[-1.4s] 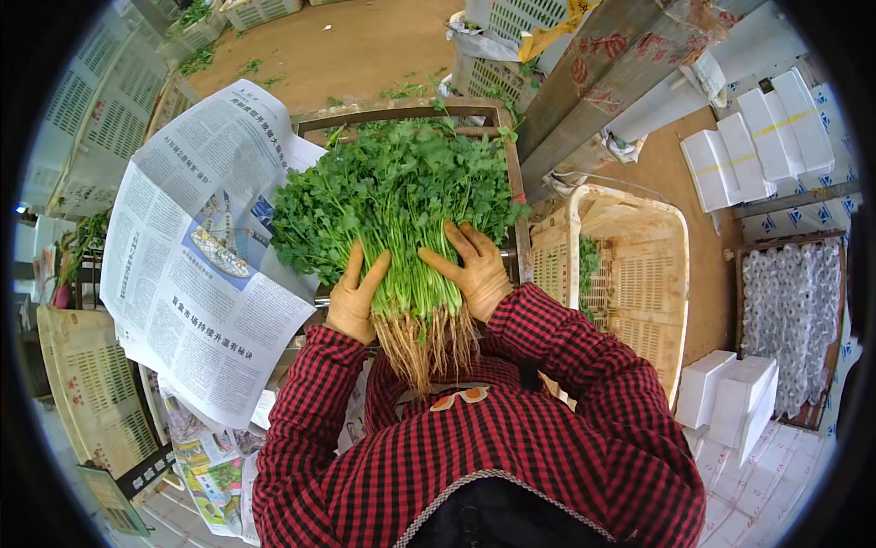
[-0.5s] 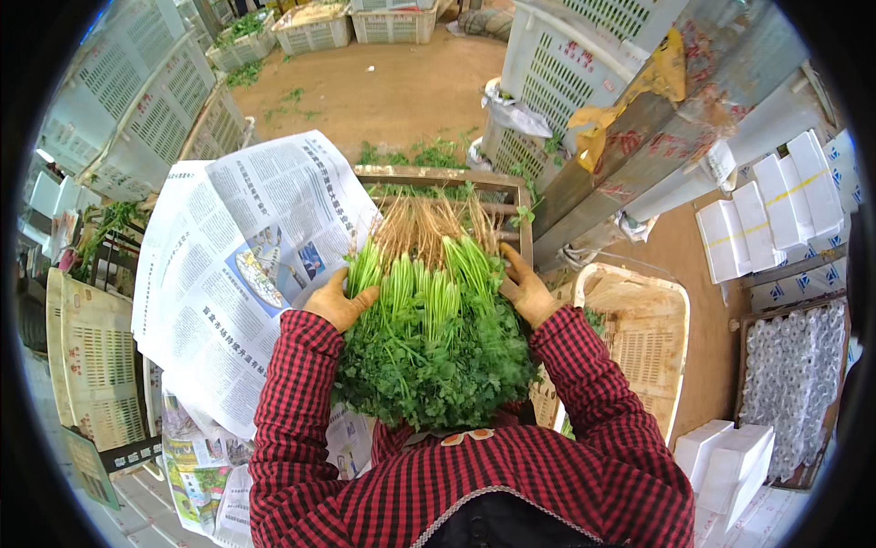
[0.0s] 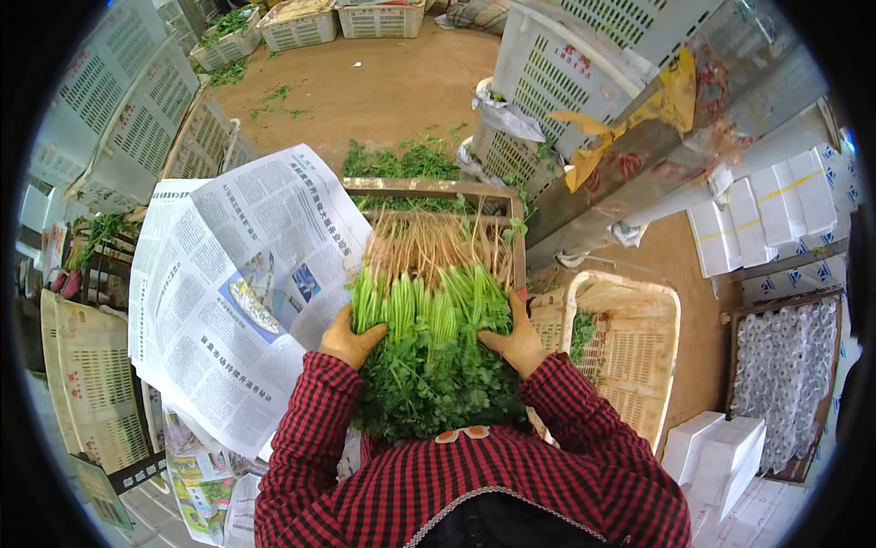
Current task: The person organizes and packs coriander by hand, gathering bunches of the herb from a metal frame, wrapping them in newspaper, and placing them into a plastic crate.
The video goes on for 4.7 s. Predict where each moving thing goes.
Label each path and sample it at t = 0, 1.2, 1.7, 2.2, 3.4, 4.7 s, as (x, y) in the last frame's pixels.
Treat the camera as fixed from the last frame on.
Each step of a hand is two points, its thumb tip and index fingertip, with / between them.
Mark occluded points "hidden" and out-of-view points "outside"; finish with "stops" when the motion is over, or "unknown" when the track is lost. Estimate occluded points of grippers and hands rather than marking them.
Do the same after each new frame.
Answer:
left hand: (381, 328)/(351, 305) (504, 377)/(518, 348) (505, 363)/(501, 320) (478, 354)/(474, 323) (424, 345)/(384, 300) (411, 359)/(371, 305)
right hand: (478, 335)/(508, 286) (473, 268)/(483, 249) (503, 275)/(510, 260) (474, 258)/(476, 256) (457, 272)/(447, 265) (457, 181)/(470, 159)

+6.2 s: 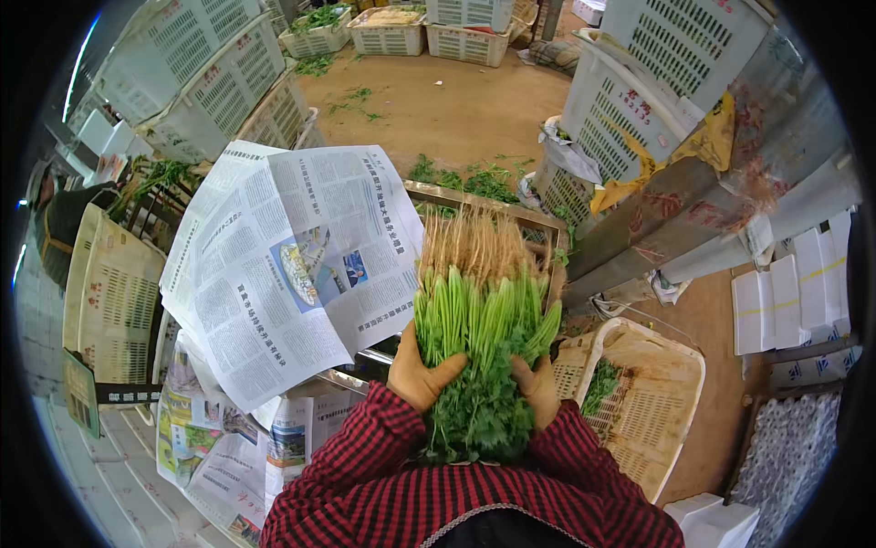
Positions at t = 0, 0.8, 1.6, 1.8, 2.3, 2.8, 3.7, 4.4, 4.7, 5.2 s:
large coriander bunch with roots: (479, 329) (486, 348) (249, 462) (258, 447) (259, 443) (247, 448) stops
left hand: (461, 357)/(431, 310) (461, 369)/(429, 330) (233, 463)/(230, 443) (246, 448)/(226, 426) (292, 447)/(256, 424) (258, 454)/(239, 442) (261, 414)/(228, 397) (283, 418)/(256, 407) (275, 414)/(265, 411) (270, 416)/(253, 406)
right hand: (509, 355)/(518, 327) (528, 357)/(544, 339) (250, 466)/(264, 449) (260, 464)/(281, 454) (300, 481)/(300, 473) (340, 479)/(336, 467) (330, 470)/(332, 460) (331, 465)/(327, 453) (328, 466)/(325, 454) (326, 453)/(324, 446)

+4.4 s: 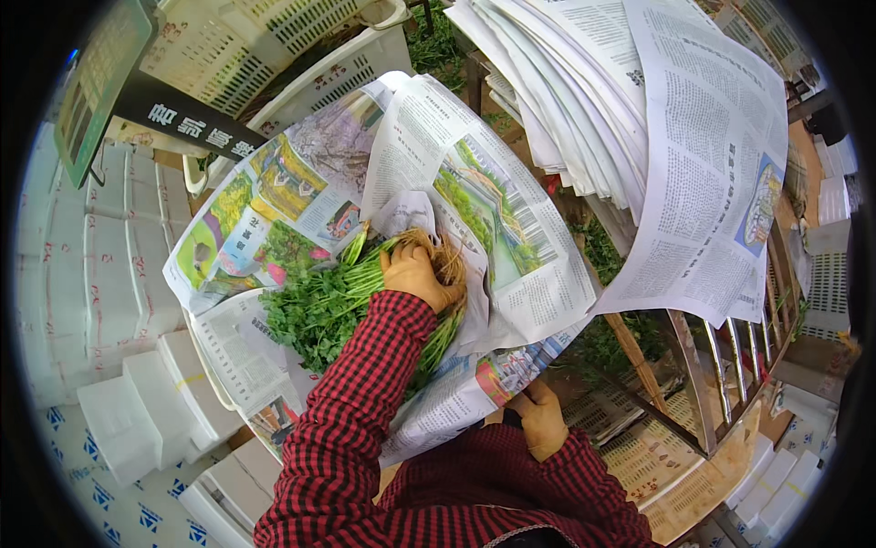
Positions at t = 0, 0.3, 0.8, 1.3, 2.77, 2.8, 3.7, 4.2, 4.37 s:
large coriander bunch with roots: (364, 299) (361, 299) (367, 303) (359, 304) (293, 324) (283, 323) (230, 338) (354, 311) (364, 299)
left hand: (461, 290)/(418, 248) (448, 276)/(427, 261) (436, 274)/(406, 242) (435, 263)/(420, 247) (345, 374)/(320, 370) (340, 382)/(313, 376) (318, 434)/(266, 418) (403, 270)/(392, 257) (426, 266)/(412, 238)
right hand: (506, 396)/(503, 374) (507, 396)/(503, 375) (531, 385)/(525, 370) (451, 302)/(443, 298) (331, 233)/(336, 243) (319, 231)/(328, 242) (274, 198)/(281, 216) (390, 228)/(403, 235) (422, 224)/(441, 234)

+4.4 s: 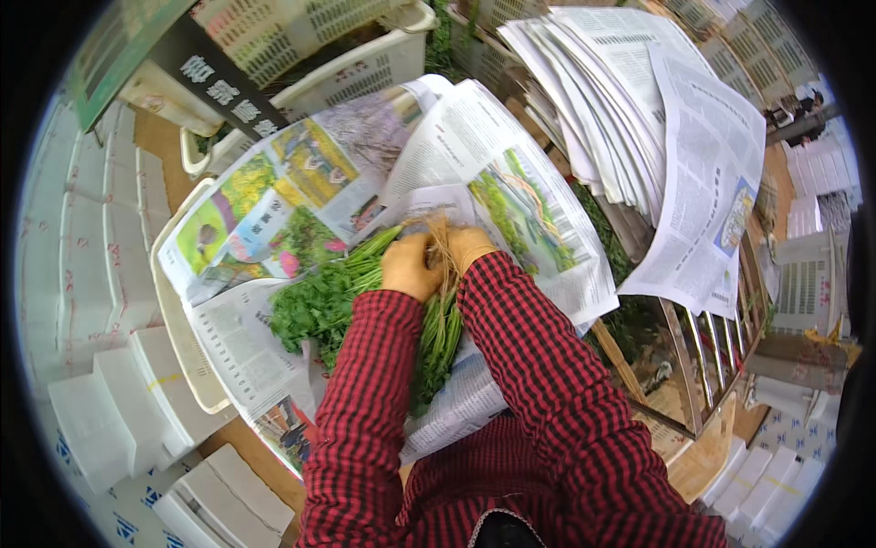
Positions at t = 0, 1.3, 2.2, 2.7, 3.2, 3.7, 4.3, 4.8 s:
large coriander bunch with roots: (376, 295) hidden hidden hidden hidden hidden hidden (514, 313)
smaller coriander bunch with roots: hidden (659, 448) (636, 421) (657, 410) (646, 433) (650, 435) (721, 517) (743, 384)
left hand: (442, 264)/(430, 237) (649, 477)/(662, 473) (643, 478)/(653, 480) (643, 487)/(651, 485) (645, 479)/(656, 479) (680, 400)/(666, 390) (689, 505)/(690, 502) (746, 369)/(726, 371)
right hand: (437, 225)/(449, 237) (622, 502)/(624, 495) (635, 422)/(631, 433) (637, 405)/(649, 411) (652, 432)/(645, 424) (641, 440)/(633, 429) (684, 513)/(691, 511) (709, 406)/(728, 384)

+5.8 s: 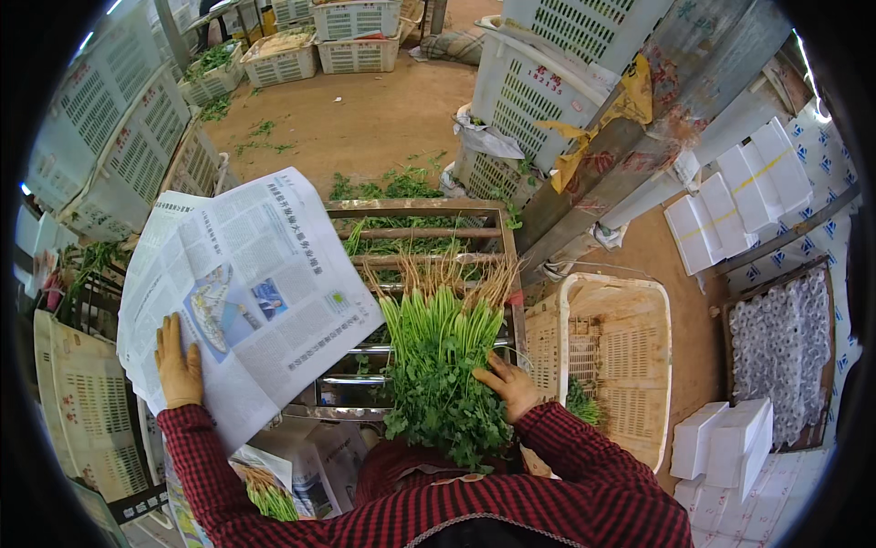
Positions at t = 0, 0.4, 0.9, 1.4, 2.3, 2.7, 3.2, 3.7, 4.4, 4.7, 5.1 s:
smaller coriander bunch with roots: (443, 351) (444, 355) (446, 343) (439, 346) (452, 345) (449, 343) (455, 345) (465, 343) stops
newspaper sheet with blue photo: (239, 301) (219, 292) stops
left hand: (192, 343)/(172, 317) (274, 324)/(261, 289) (481, 383)/(481, 343) (481, 380)/(479, 341) (429, 348)/(409, 323) (405, 338)/(381, 309) (415, 313)/(391, 285) (432, 322)/(427, 287) (452, 334)/(432, 279) (438, 336)/(422, 287) (438, 339)/(422, 291)
right hand: (504, 393)/(473, 369) (502, 402)/(471, 375) (514, 343)/(507, 335) (467, 311)/(473, 298) (467, 272)/(463, 259) (484, 281)/(505, 255) (490, 301)/(507, 280) (496, 269)/(497, 267) (496, 345)/(507, 344) (495, 322)/(500, 324) (509, 282)/(524, 275)

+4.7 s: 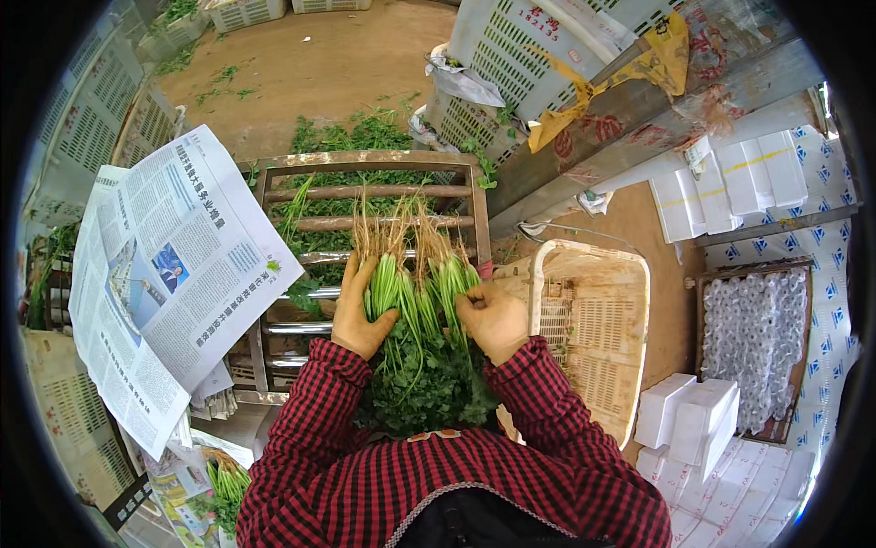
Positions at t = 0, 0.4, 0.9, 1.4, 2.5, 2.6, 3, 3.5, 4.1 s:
smaller coriander bunch with roots: (424, 322) (425, 320) (419, 317) (417, 322) (451, 369) (469, 371) (433, 370) (448, 366) (511, 365)
left hand: (392, 311)/(373, 255) (393, 314)/(374, 260) (409, 312)/(393, 261) (393, 308)/(356, 255) (424, 319)/(417, 316) (440, 327)/(431, 316) (404, 304)/(377, 308) (415, 319)/(415, 314) (287, 362)/(279, 343)
right hand: (457, 298)/(464, 299) (475, 252)/(494, 243) (413, 242)/(435, 213) (414, 239)/(418, 215) (424, 313)/(407, 289) (450, 311)/(443, 296) (447, 345)/(441, 336) (419, 320)/(399, 299) (608, 279)/(592, 260)

